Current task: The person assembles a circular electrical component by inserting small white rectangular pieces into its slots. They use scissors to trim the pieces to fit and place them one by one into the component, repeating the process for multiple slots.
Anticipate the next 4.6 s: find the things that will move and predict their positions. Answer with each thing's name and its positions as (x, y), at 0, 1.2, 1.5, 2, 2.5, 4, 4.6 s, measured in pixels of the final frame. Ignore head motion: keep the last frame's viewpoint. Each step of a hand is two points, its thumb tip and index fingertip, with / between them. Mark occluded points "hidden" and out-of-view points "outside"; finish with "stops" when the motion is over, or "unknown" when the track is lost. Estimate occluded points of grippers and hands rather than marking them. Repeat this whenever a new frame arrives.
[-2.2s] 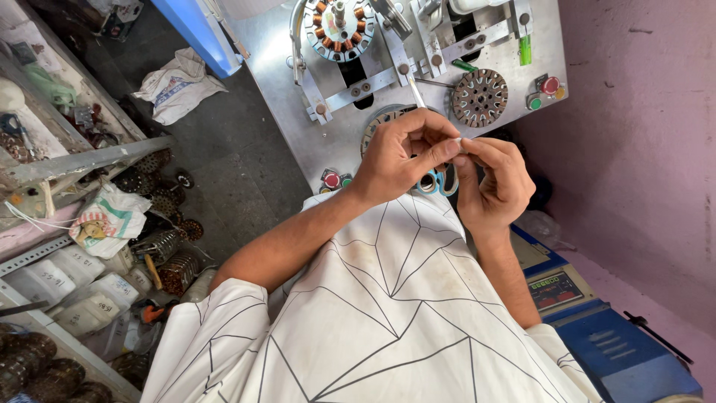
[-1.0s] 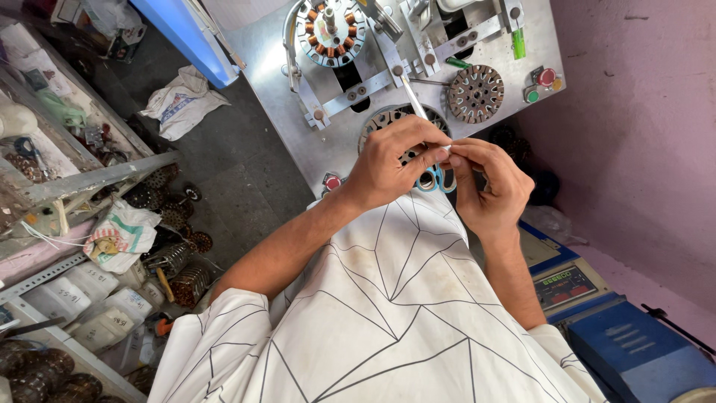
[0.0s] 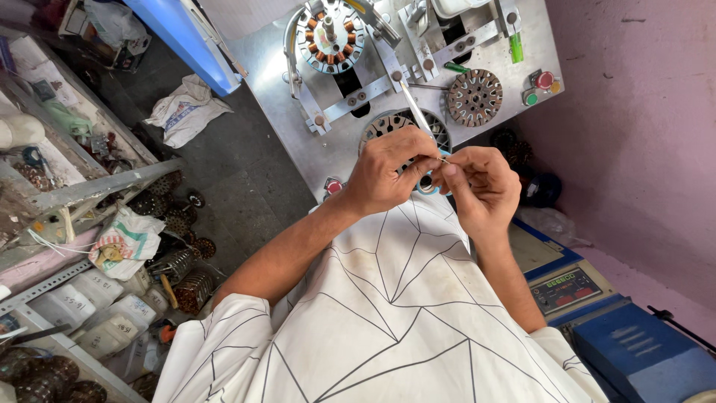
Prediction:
slotted round metal stator core: (392, 134) (403, 151) (415, 141) (425, 143) (430, 140) (426, 140) (429, 145)
small white insulation piece: (443, 160) (434, 148) (416, 142) (425, 140) (432, 141) hidden hidden
left hand: (437, 160)/(433, 154) (385, 132)/(374, 130) (410, 134)/(400, 137) (418, 140)/(415, 132) (414, 139)/(417, 132) (411, 136)/(413, 135) (413, 136)/(411, 137)
right hand: (449, 163)/(454, 160) (436, 154)/(441, 143) (420, 150)/(424, 141) (432, 144)/(432, 137) (436, 144)/(440, 134) (426, 142)/(427, 139) (423, 141)/(427, 142)

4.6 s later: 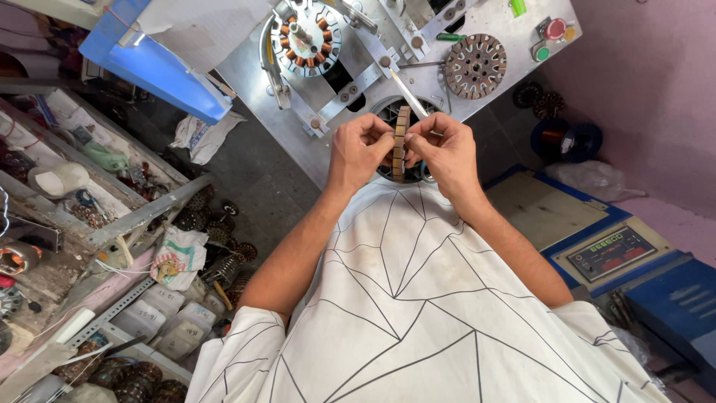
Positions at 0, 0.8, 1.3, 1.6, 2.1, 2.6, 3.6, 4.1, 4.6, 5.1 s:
blue-handled scissors: (423, 115) (423, 115) (423, 115) (423, 115) (423, 115) (423, 115) (425, 172) (385, 185) stops
slotted round metal stator core: (401, 143) (400, 128) (389, 131) stops
small white insulation piece: hidden hidden hidden (411, 83) (419, 144) (404, 147) (367, 117) (364, 111) (359, 112) (357, 113)
left hand: (393, 133)/(393, 133) (388, 122)/(377, 128) (382, 114)/(376, 96) (409, 109)/(406, 88) (413, 150)/(413, 140) (402, 148)/(394, 147) (366, 121)/(361, 109) (365, 122)/(354, 111) stops

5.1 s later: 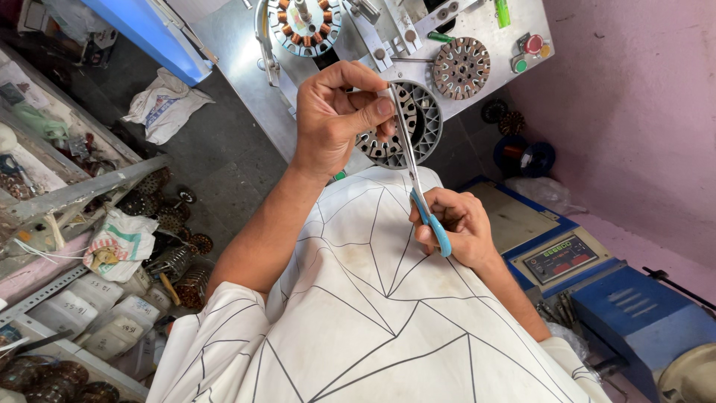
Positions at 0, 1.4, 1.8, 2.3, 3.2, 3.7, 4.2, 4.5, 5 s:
blue-handled scissors: (412, 168) (411, 169) (412, 170) (423, 121) (396, 108) stops
small white insulation piece: (385, 94) (381, 95) (382, 96) (406, 118) (420, 129) (424, 121) (420, 144) (427, 144) (422, 164)
left hand: (386, 103)/(378, 91) (382, 103)/(379, 90) (384, 104)/(382, 91) (399, 120)/(404, 107) (414, 125)/(410, 117) (418, 126)/(415, 120) (416, 145)/(415, 139) (419, 151)/(417, 142) (413, 161)/(412, 159)
right hand: (416, 232)/(415, 220) (418, 233)/(419, 221) (416, 233)/(419, 221) (420, 161)/(445, 147) (424, 122)/(430, 121) (426, 120)/(431, 113) (430, 141)/(430, 140) (440, 145)/(440, 142) (429, 172)/(432, 169)

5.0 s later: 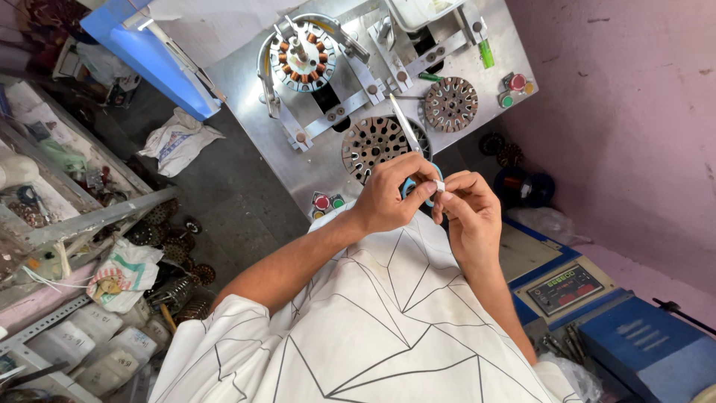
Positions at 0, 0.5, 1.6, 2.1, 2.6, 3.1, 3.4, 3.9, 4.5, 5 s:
slotted round metal stator core: (376, 149) (376, 149) (376, 149) (376, 149) (376, 150) (389, 149) (396, 153) stops
small white insulation piece: (440, 186) (432, 191) (423, 207) (425, 194) (415, 179) (394, 156) (402, 159) (403, 159) hidden hidden
left hand: (431, 183)/(431, 181) (427, 187)/(426, 184) (416, 205)/(416, 205) (415, 198)/(415, 192) (356, 131)/(345, 135) (390, 143)/(377, 146) (393, 149)/(390, 147) (396, 151)/(391, 150) (388, 158)/(393, 148) (385, 159)/(390, 150)
right hand: (446, 194)/(449, 191) (441, 193)/(445, 187) (427, 209)/(429, 197) (430, 201)/(432, 189) (418, 186)/(422, 175) (395, 160)/(400, 151) (406, 159)/(408, 152) (404, 163)/(408, 154) stops

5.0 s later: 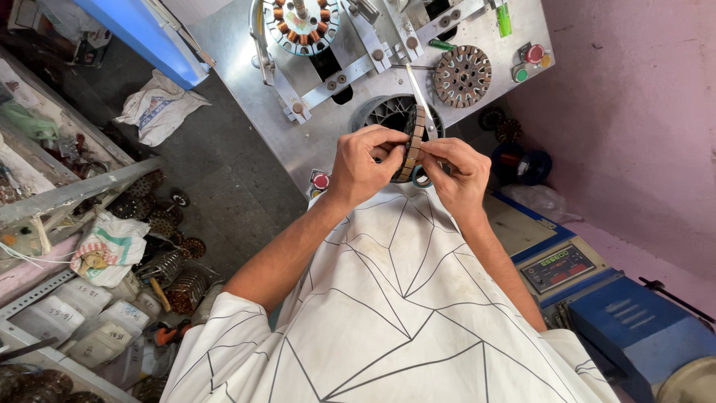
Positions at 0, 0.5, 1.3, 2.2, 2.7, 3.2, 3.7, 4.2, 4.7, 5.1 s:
blue-handled scissors: (430, 123) (430, 123) (430, 123) (430, 123) (430, 123) (430, 123) (430, 123) (442, 152) (445, 203) (494, 199)
slotted round metal stator core: (413, 143) (411, 143) (406, 145) (407, 140) (424, 172) stops
small white insulation piece: hidden hidden hidden hidden (514, 34) (451, 144) (435, 160) (423, 130) (415, 115) (416, 110)
left hand: (400, 146)/(406, 136) (400, 143)/(405, 134) (391, 137)/(394, 133) (399, 131)/(374, 101) (424, 105)/(418, 84) (446, 151)/(445, 140) (431, 162)/(423, 155) (417, 134)/(417, 117) (416, 120)/(412, 101) (411, 112)/(411, 96)
right hand: (424, 153)/(422, 145) (424, 151)/(425, 147) (446, 106)/(447, 102) unknown

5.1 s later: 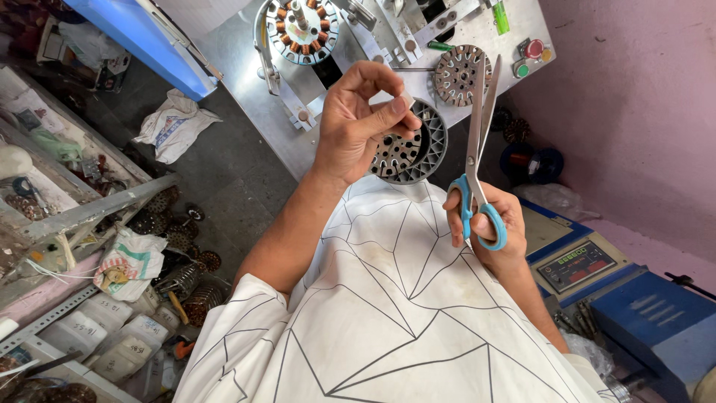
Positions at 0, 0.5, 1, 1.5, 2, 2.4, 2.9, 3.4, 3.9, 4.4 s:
blue-handled scissors: (472, 162) (435, 183) (432, 182) (502, 91) (515, 54) (500, 52) stops
small white insulation piece: (406, 100) (410, 108) (410, 109) (408, 116) (415, 129) (428, 131) (433, 121) (428, 119) (435, 123) (437, 132)
left hand: (401, 101)/(400, 87) (410, 112)/(407, 98) (412, 117)/(404, 103) (406, 119)/(403, 99) (409, 131)/(406, 126) (423, 128)/(425, 123) (432, 126)/(432, 117) (421, 117)/(415, 113) (430, 130)/(427, 119) (433, 132)/(431, 129)
right hand: (479, 223)/(448, 202) (445, 244)/(430, 226) (437, 249)/(426, 230) (471, 127)/(484, 134) (499, 82)/(516, 75) (521, 67)/(526, 59) (439, 124)/(442, 119) (429, 122)/(439, 107) (438, 126)/(444, 116) (442, 132)/(447, 133)

